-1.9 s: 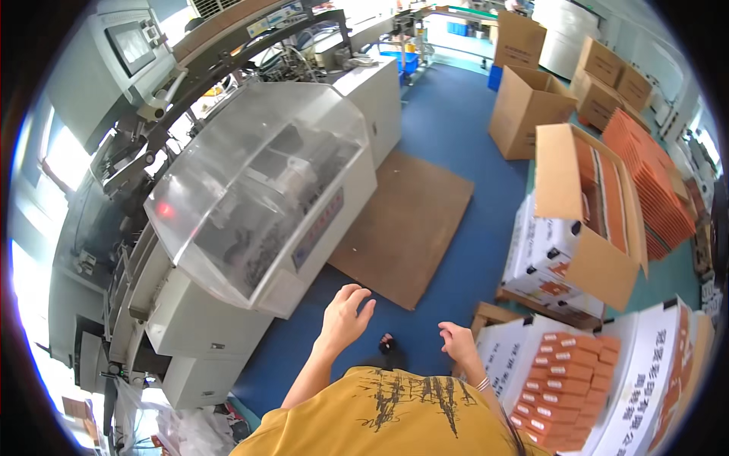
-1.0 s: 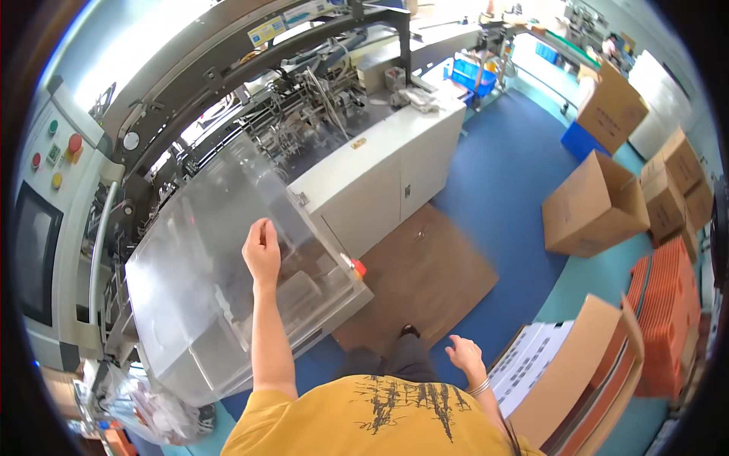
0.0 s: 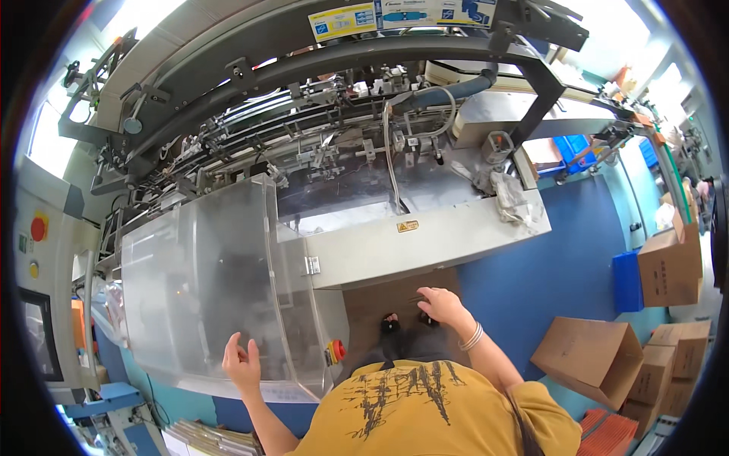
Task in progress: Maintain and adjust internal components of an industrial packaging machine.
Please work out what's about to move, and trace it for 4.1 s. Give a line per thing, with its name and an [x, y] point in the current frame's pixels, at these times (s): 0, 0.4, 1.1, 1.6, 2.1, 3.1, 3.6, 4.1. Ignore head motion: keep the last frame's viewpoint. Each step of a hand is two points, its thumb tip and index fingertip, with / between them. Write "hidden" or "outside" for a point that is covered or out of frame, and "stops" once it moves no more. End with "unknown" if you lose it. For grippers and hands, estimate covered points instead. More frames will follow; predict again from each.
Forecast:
left hand: [250, 342]/[239, 336] [257, 327]/[236, 331] [230, 327]/[222, 339] [231, 334]/[224, 344] stops
right hand: [421, 303]/[421, 291] [436, 281]/[431, 272] [455, 231]/[449, 225] [449, 229]/[444, 224] [450, 226]/[445, 220] [450, 227]/[445, 221] [455, 230]/[449, 227] [453, 229]/[450, 226]

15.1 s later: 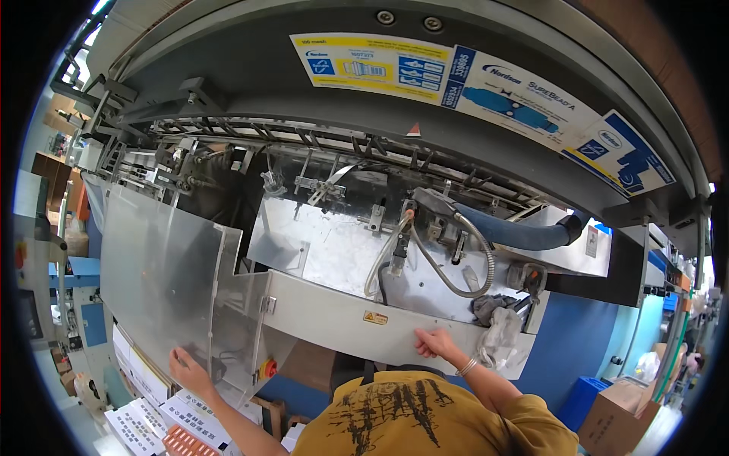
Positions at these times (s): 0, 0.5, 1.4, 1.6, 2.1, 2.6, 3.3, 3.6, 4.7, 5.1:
right hand: [417, 331]/[419, 347] [419, 332]/[420, 349] [419, 331]/[420, 349] [419, 330]/[420, 348] [418, 331]/[419, 347] [461, 185]/[461, 174] [422, 131]/[415, 120] [429, 135]/[421, 122] [414, 335]/[419, 350] [413, 336]/[418, 351]

